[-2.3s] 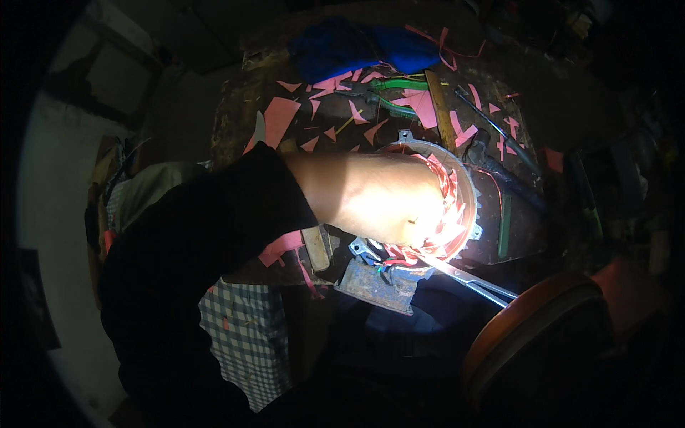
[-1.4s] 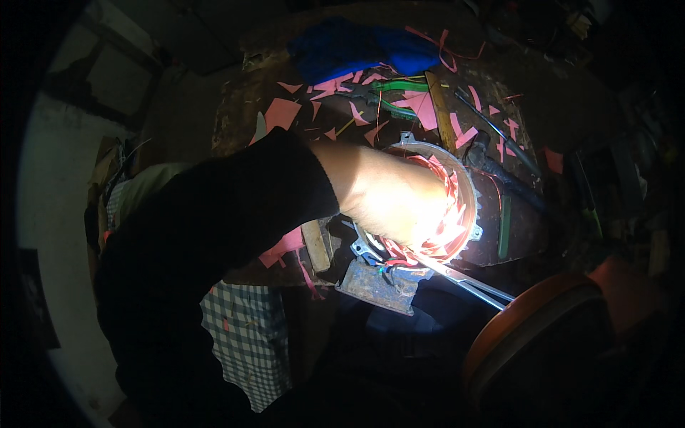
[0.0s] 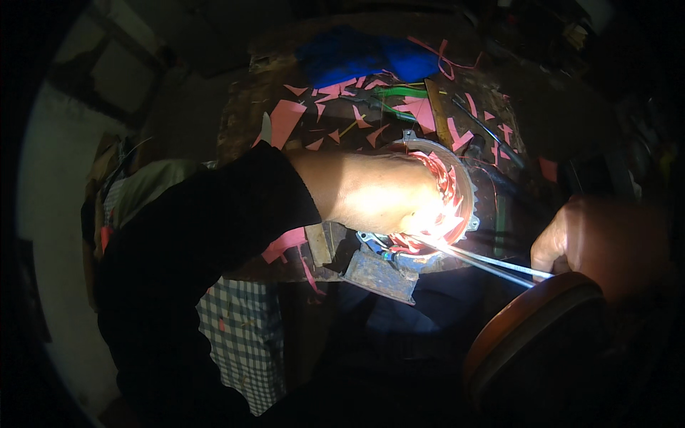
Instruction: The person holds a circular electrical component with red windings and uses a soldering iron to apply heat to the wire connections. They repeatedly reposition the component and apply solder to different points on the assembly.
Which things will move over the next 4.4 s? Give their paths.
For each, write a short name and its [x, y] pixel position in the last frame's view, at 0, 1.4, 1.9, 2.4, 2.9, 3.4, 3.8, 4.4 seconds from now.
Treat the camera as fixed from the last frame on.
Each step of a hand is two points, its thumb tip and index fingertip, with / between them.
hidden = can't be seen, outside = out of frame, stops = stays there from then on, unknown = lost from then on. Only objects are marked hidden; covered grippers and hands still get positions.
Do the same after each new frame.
long metal scissors: [479, 261] [387, 315] [484, 243] [510, 204] [512, 196] [500, 158] [491, 167] [497, 196]
left hand: [419, 230]/[413, 225] [397, 278]/[424, 244] [408, 271]/[422, 215] [416, 241]/[425, 227] [419, 239]/[420, 227] [426, 241]/[425, 228] [413, 243]/[411, 229] [417, 245]/[422, 231]
right hand: [521, 326]/[564, 303] [465, 285]/[438, 260] [540, 245]/[540, 210] [576, 206]/[576, 180] [573, 193]/[567, 167] [554, 105]/[542, 99] [528, 101]/[527, 93] [545, 148]/[540, 134]

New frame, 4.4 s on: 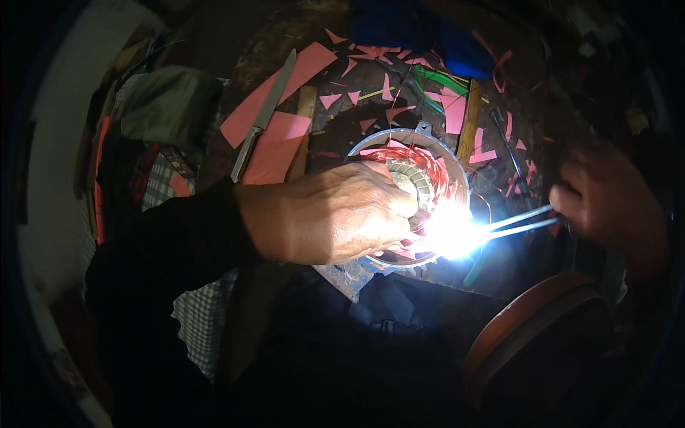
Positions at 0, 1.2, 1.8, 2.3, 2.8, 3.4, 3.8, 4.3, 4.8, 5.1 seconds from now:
long metal scissors: [492, 231] [490, 270] [487, 272] [484, 273] [389, 363] [372, 319] [422, 311] [560, 200] [552, 194] [542, 243]
left hand: [387, 246]/[399, 233] [395, 234]/[397, 225] [405, 245]/[410, 229] [400, 229]/[399, 213] [318, 232]/[325, 198] [388, 273]/[416, 244] [342, 289]/[334, 241] [339, 245]/[305, 179] [330, 239]/[308, 184] [304, 167]/[316, 126]
right hand: [562, 209]/[564, 195] [553, 337]/[574, 298] [531, 343]/[574, 308] [514, 340]/[551, 318] [456, 332]/[455, 302] [446, 282]/[434, 267] [487, 292]/[495, 276] [490, 223]/[493, 188] [474, 228]/[485, 177] [459, 284]/[484, 214]

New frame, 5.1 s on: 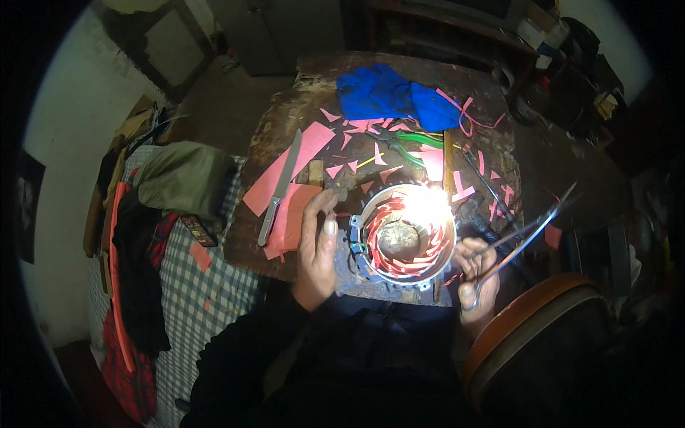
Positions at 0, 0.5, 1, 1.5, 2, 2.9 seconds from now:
long metal scissors: [521, 242] [591, 262] [481, 276] [497, 266] [497, 259] [492, 258]
left hand: [326, 222]/[329, 191] [336, 223]/[327, 188] [393, 275]/[405, 263] [397, 284]/[421, 268] [394, 274]/[401, 264] [391, 274]/[399, 266]
right hand: [460, 290]/[470, 236] [499, 331]/[514, 303] [543, 291]/[540, 267] [573, 266]/[563, 239] [570, 244]/[565, 233] [558, 226]/[554, 218]

